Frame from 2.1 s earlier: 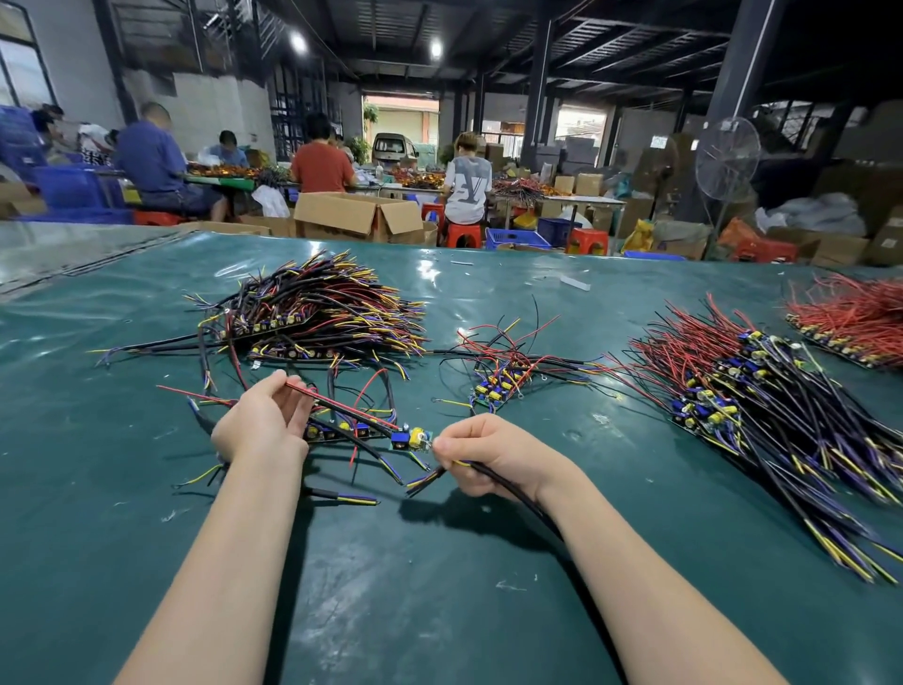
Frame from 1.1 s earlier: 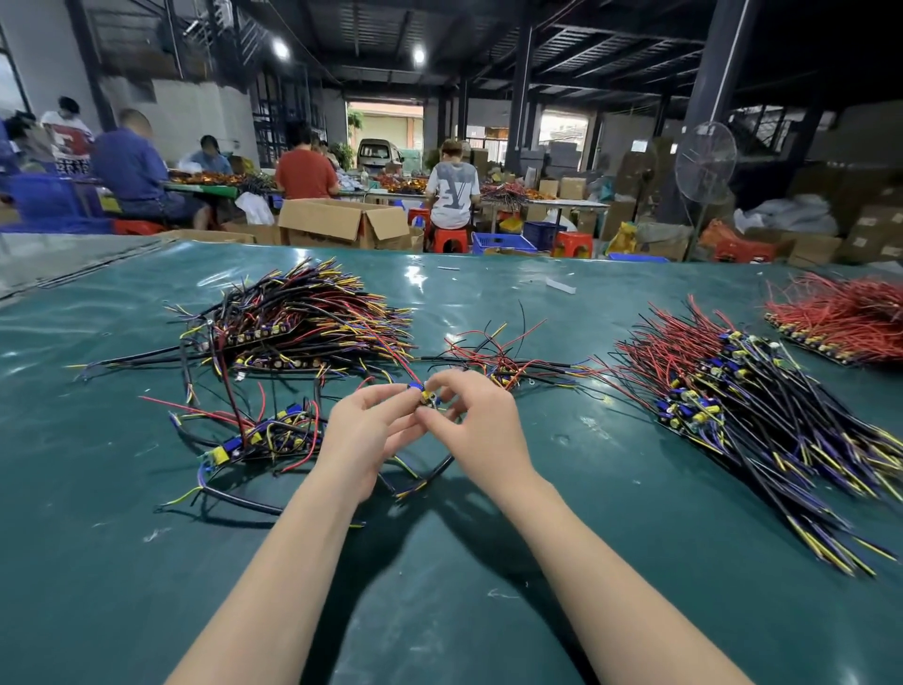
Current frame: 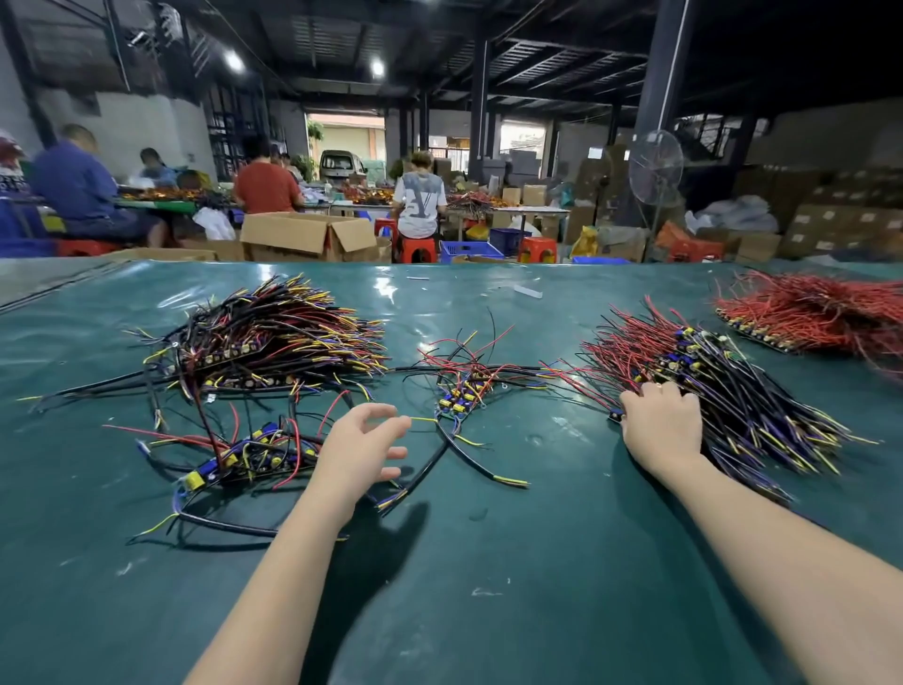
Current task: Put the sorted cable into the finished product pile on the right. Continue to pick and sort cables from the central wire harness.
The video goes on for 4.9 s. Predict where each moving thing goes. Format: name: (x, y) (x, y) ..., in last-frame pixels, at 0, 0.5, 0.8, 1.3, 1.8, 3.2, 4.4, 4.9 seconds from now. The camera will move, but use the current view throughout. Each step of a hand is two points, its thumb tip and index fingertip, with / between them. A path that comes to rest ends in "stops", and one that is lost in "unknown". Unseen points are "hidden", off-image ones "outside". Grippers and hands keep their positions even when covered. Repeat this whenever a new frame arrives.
wire harness of blue and yellow circuit boards: (248, 455) (248, 455) (248, 455) (264, 456) (273, 458) (385, 448) (341, 438) (303, 439)
black cable with small circuit board and red lead: hidden hidden hidden hidden hidden (431, 424) (448, 401) (417, 430)
left hand: (403, 415)/(400, 409) (424, 470)/(413, 454) (420, 464)/(411, 476) (300, 450)/(306, 409) (280, 406)/(257, 406) (380, 460)/(366, 457) (279, 425)/(239, 406) (419, 418)/(410, 419)
right hand: (630, 412)/(630, 404) (450, 423)/(468, 432) (462, 444)/(456, 446) (433, 440)/(429, 440) (369, 468)/(360, 437) (416, 427)/(415, 418) (447, 393)/(459, 385) (403, 420)/(413, 413)

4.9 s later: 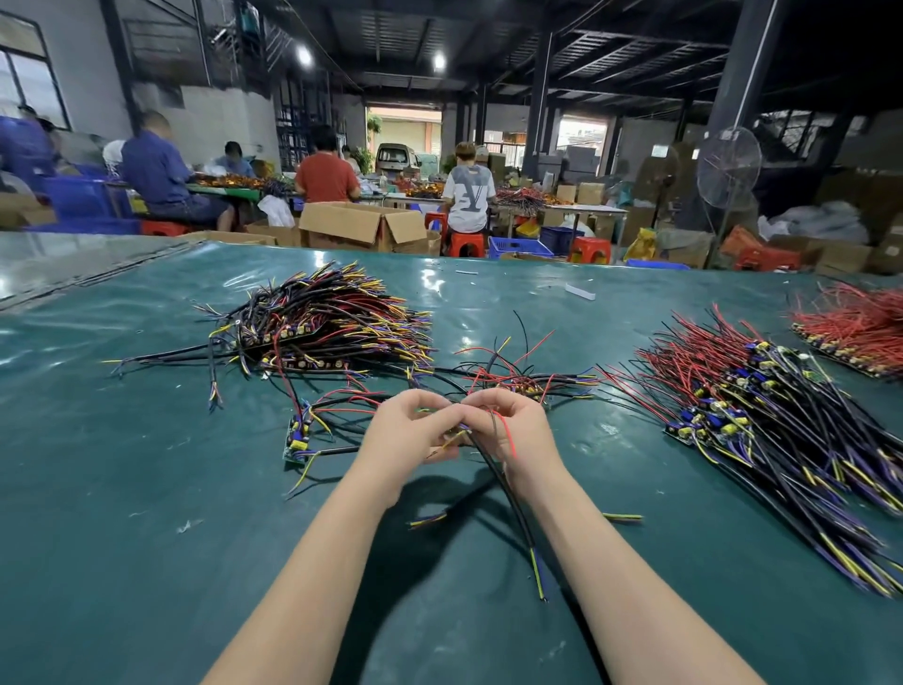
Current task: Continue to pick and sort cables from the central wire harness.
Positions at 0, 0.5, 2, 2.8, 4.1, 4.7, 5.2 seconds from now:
black cable with small circuit board and red lead: (461, 425) (455, 431) (435, 435) (433, 460) (409, 462) (412, 467) (414, 474)
left hand: (465, 412)/(456, 413) (445, 442)/(446, 430) (449, 423)/(454, 430) (466, 444)/(472, 461) (461, 431)/(476, 456) (463, 446)/(471, 465) (468, 450)/(477, 471)
right hand: (448, 414)/(459, 407) (465, 411)/(472, 415) (463, 395)/(454, 402) (501, 386)/(503, 387) (518, 381)/(515, 384) (512, 388)/(521, 384) (520, 391)/(525, 392)

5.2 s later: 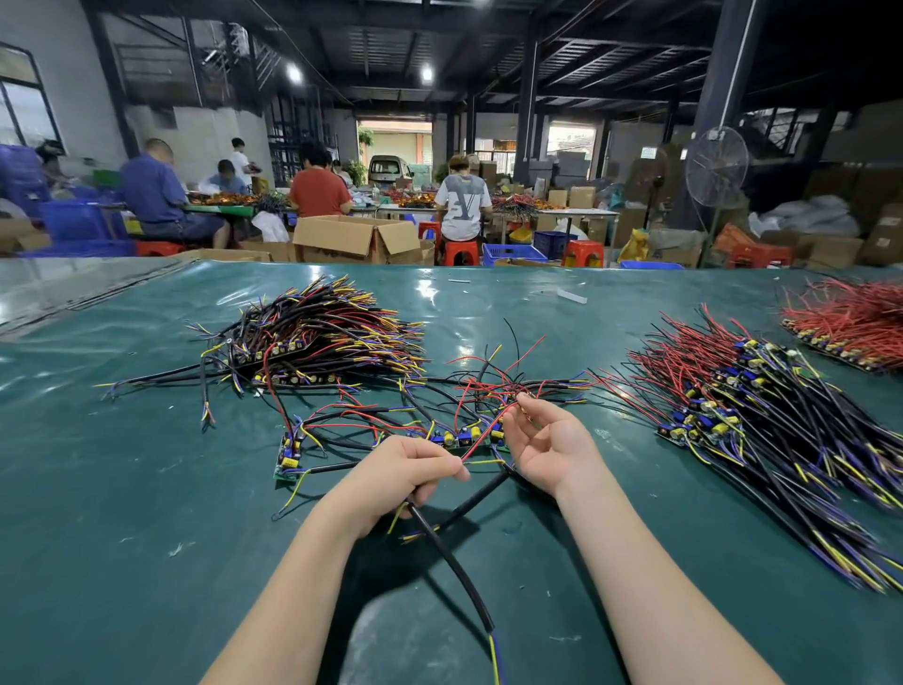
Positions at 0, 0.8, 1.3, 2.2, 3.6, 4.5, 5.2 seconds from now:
black cable with small circuit board and red lead: (406, 487) (419, 478) (424, 475) (436, 441) (426, 468) (408, 465) (394, 467)
left hand: (460, 461)/(468, 482) (435, 459)/(463, 464) (443, 455)/(445, 451) (435, 449)/(438, 430) (444, 463)/(443, 466) (443, 444)/(448, 447) (440, 448)/(450, 452)
right hand: (510, 400)/(515, 401) (522, 400)/(531, 389) (495, 398)/(499, 396) (454, 431)/(460, 420) (460, 432)/(457, 439) (488, 404)/(498, 397) (508, 389)/(507, 392)

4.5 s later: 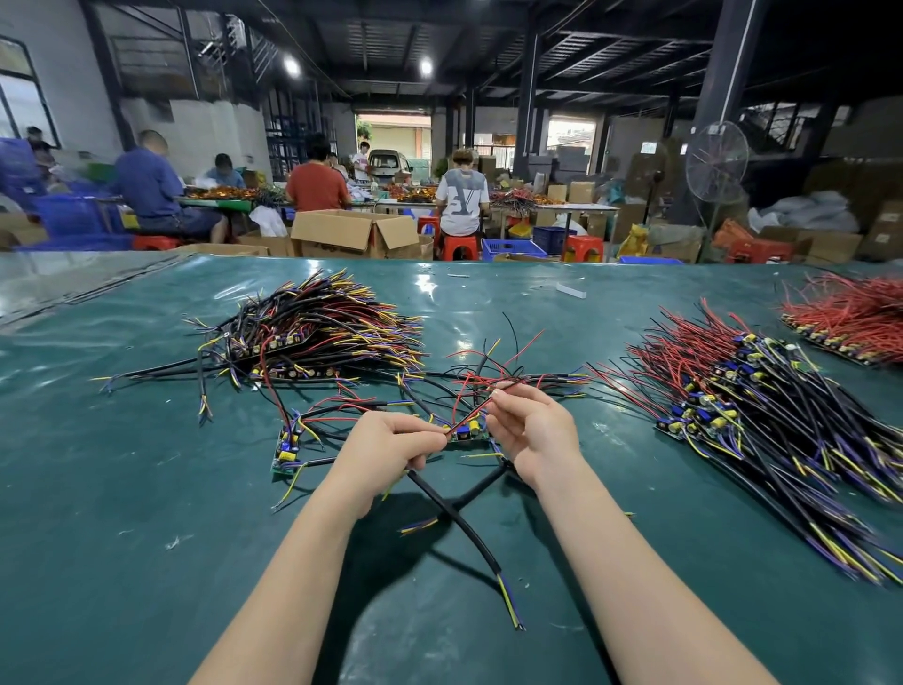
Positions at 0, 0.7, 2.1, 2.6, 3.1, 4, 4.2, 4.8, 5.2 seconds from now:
black cable with small circuit board and red lead: (406, 458) (392, 460) (396, 453) (400, 458) (402, 466) (409, 476) (411, 478) (416, 468) (413, 456)
left hand: (441, 437)/(447, 439) (438, 440)/(448, 444) (428, 428)/(436, 430) (436, 437)/(439, 443) (443, 446)/(455, 454) (462, 460)/(459, 461) (469, 474)/(459, 475) (446, 447)/(440, 457) (435, 433)/(431, 447)
right hand: (486, 397)/(497, 390) (507, 382)/(506, 385) (478, 390)/(481, 392) (457, 406)/(470, 405) (482, 399)/(494, 395) (508, 382)/(520, 383) (517, 377)/(525, 382) (527, 379)/(524, 388) (433, 422)/(434, 424)

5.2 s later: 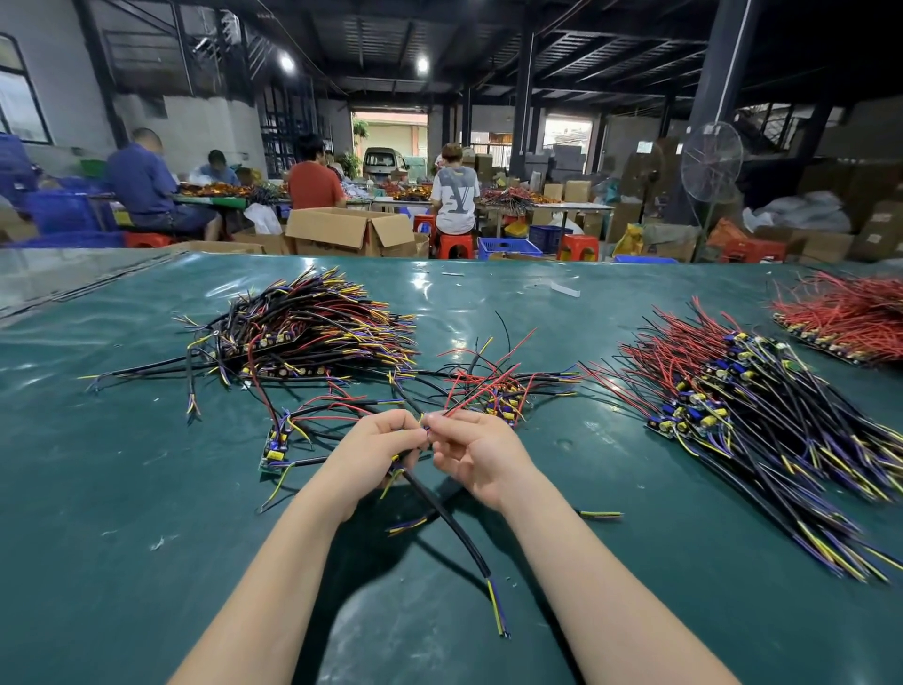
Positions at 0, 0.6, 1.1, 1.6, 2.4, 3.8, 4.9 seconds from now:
black cable with small circuit board and red lead: (402, 455) (405, 459) (378, 396) (380, 397) (372, 391) (386, 393) (442, 368)
left hand: (425, 431)/(420, 446) (413, 460)/(428, 458) (388, 395)/(388, 384) (386, 396)/(384, 387) (373, 380)/(366, 374) (394, 412)/(389, 395) (422, 398)/(432, 404)
right hand: (423, 420)/(423, 422) (557, 374)/(537, 380) (411, 405)/(421, 426) (400, 449)/(410, 455) (396, 435)/(398, 433) (395, 438)/(403, 437) (432, 383)/(432, 390)

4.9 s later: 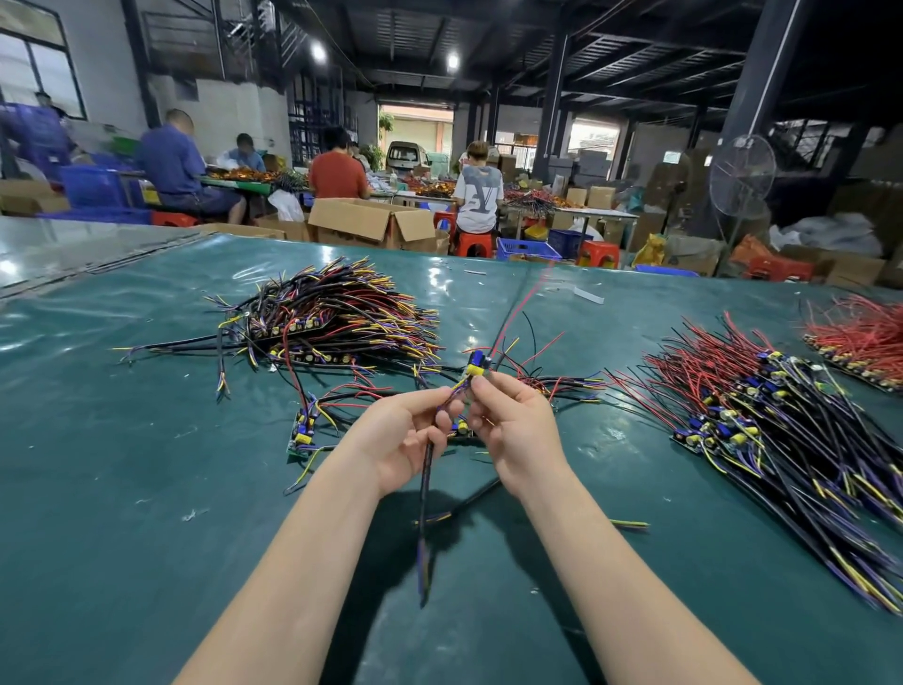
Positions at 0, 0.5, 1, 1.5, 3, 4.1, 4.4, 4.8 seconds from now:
black cable with small circuit board and red lead: (477, 364) (482, 372) (476, 385) (481, 382) (485, 374) (472, 389) (469, 387) (492, 371)
left hand: (454, 393)/(465, 399) (452, 396)/(459, 408) (456, 397)/(462, 404) (448, 388)/(454, 407) (447, 403)/(462, 422) (446, 403)/(456, 410) (455, 393)/(462, 398) (461, 392)/(475, 397)
right hand: (465, 378)/(467, 385) (466, 386)/(480, 384) (469, 382)/(484, 388) (471, 380)/(484, 374) (452, 376)/(463, 399) (466, 376)/(465, 385) (465, 373)/(461, 382) (466, 381)/(476, 375)

